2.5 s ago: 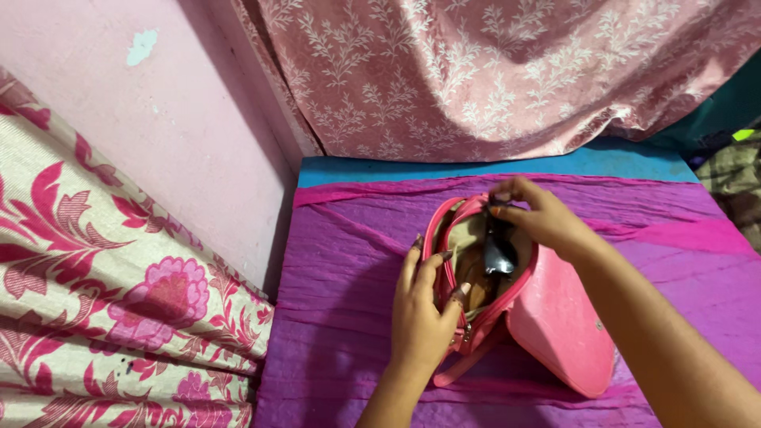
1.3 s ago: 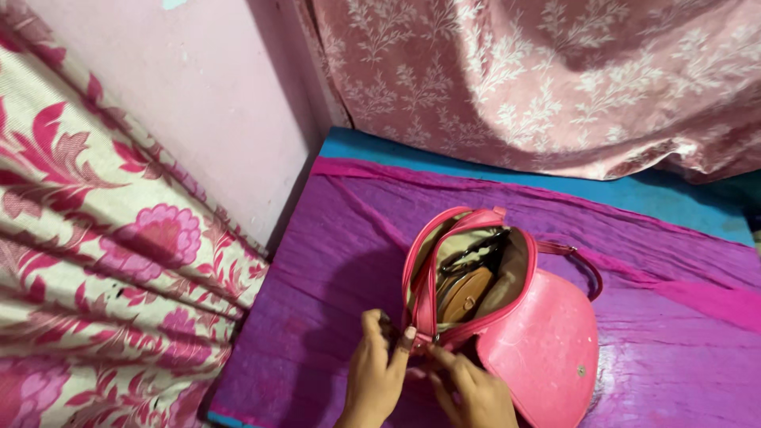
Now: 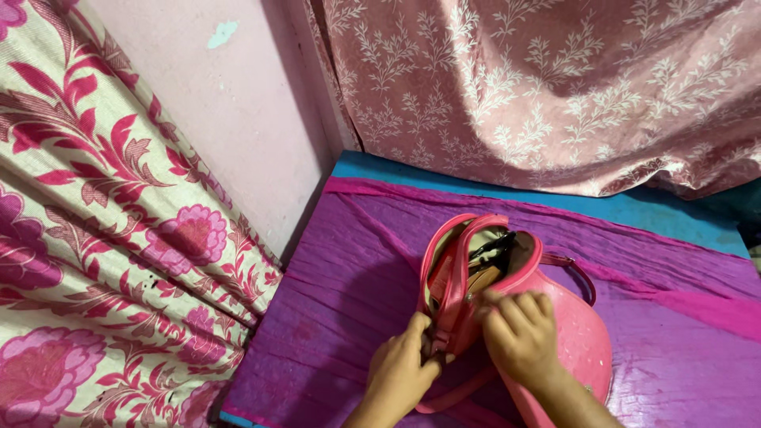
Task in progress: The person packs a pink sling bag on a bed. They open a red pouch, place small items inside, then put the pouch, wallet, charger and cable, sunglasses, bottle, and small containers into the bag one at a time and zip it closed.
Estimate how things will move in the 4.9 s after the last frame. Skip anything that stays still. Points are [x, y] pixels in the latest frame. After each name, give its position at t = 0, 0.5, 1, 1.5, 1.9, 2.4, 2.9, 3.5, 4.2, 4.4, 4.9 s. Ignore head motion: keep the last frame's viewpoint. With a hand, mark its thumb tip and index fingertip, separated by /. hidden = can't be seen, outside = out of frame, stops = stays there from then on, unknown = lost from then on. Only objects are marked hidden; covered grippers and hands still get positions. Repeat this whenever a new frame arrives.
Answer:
pink sling bag: [493, 303] [487, 303] [487, 306] [488, 303] [497, 305] [498, 307] [496, 305] [506, 306] [494, 308] [488, 310] [517, 322]
black sunglasses: [490, 248] [490, 248] [490, 248] [490, 248] [490, 248] [488, 259] [607, 250] [663, 360] [665, 333] stops
brown wallet: [482, 281] [482, 281] [482, 281] [482, 281] [482, 281] [482, 281] [482, 281] [487, 265] [386, 276] [383, 275] [389, 280]
left hand: [447, 357]/[429, 329] [442, 363]/[428, 338] [445, 357]/[428, 342] [444, 357]/[430, 351] [430, 343]/[420, 329] [461, 312]/[454, 283] [470, 303]/[450, 278] [485, 287]/[451, 266] [393, 307]/[388, 276] [409, 296]/[404, 265] [454, 288]/[455, 266]
right hand: [483, 307]/[491, 317] [510, 233]/[522, 238] [493, 257]/[500, 268] [502, 257]/[515, 278] [466, 386]/[466, 375] [490, 261]/[488, 228] [636, 258]/[636, 245] [646, 400]/[657, 363] [520, 286]/[504, 265] [487, 276]/[451, 255] [551, 303]/[535, 305]

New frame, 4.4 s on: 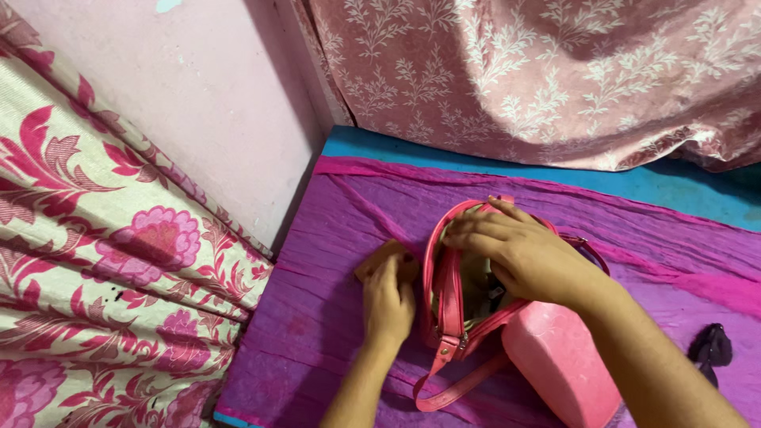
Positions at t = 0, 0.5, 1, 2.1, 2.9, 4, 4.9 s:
pink sling bag: [493, 303] [525, 313] [525, 317] [538, 309] [521, 308] [529, 310] [533, 325]
red bottle: [452, 276] [452, 276] [473, 286] [680, 309] [530, 292] [511, 309] hidden
left hand: [409, 282]/[403, 249] [457, 278]/[458, 252] [473, 299]/[460, 266] [507, 338]/[494, 313] [474, 334]/[460, 287] [493, 347]/[493, 281] [467, 348]/[442, 269]
right hand: [493, 265]/[454, 243] [561, 291]/[543, 291] [500, 294]/[474, 265] [691, 340]/[720, 298] [543, 301]/[554, 265] [542, 289]/[541, 271] [497, 310]/[490, 271]

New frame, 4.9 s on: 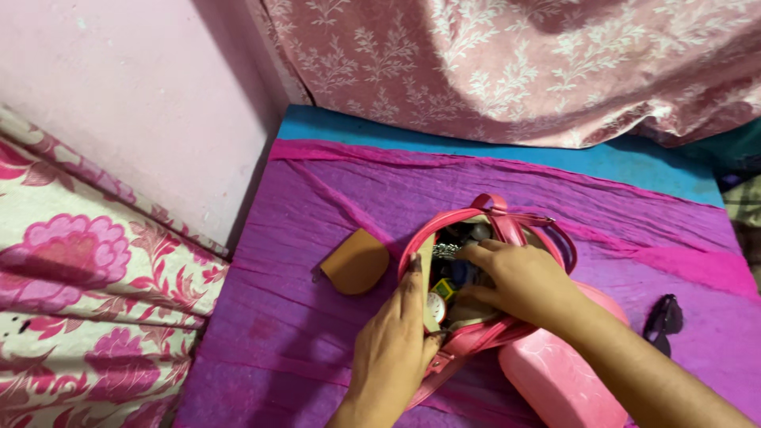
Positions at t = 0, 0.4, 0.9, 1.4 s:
pink sling bag: [505, 309] [504, 309] [508, 303] [493, 299]
small blue and white container: [461, 273] [470, 270] [532, 225] [487, 304]
left hand: [440, 336]/[413, 258] [446, 339]/[416, 261] [469, 343]/[447, 304] [467, 314]/[458, 291]
right hand: [468, 295]/[460, 255] [485, 271]/[479, 255] [536, 243]/[544, 214] [498, 314]/[498, 282]

